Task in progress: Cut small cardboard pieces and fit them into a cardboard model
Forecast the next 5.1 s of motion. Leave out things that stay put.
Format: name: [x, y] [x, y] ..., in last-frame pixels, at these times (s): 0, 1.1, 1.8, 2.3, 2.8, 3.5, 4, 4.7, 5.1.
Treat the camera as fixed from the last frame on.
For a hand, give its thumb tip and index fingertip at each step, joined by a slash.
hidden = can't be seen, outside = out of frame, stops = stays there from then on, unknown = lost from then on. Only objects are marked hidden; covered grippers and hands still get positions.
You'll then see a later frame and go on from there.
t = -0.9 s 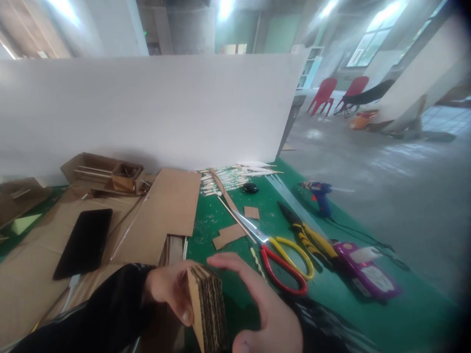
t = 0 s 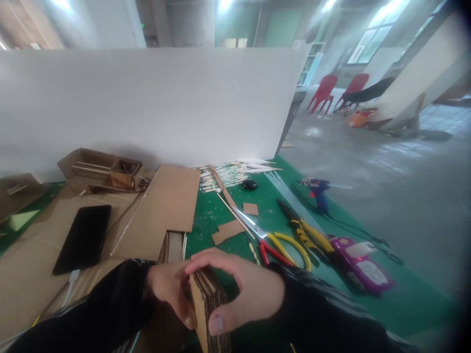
stack of small brown cardboard pieces: [210, 309] [217, 263] [221, 264] [221, 265] [218, 263] [222, 264] [225, 262] [215, 257] [216, 246]
right hand: [211, 340]/[189, 272] [222, 273]/[213, 253] [222, 273]/[216, 257] [221, 272]/[216, 258] [222, 272]/[217, 259] [224, 273]/[218, 258] [229, 271]/[221, 256] [225, 275]/[221, 237] [213, 251]/[214, 242]

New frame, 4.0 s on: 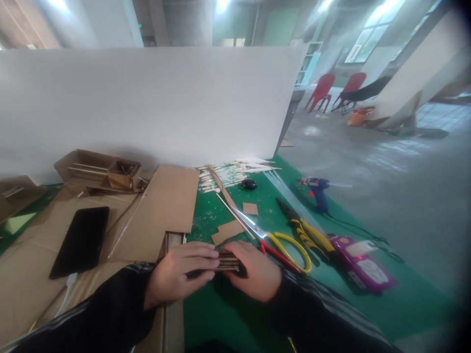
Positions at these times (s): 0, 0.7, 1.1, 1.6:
stack of small brown cardboard pieces: [225, 263] [215, 258] [216, 247] [228, 263]
left hand: [212, 271]/[222, 267] [206, 267]/[208, 265] [208, 262]/[211, 264] [215, 271]/[218, 240]
right hand: [229, 272]/[221, 257] [225, 277]/[221, 237] [213, 253]/[213, 243] [233, 271]/[231, 265]

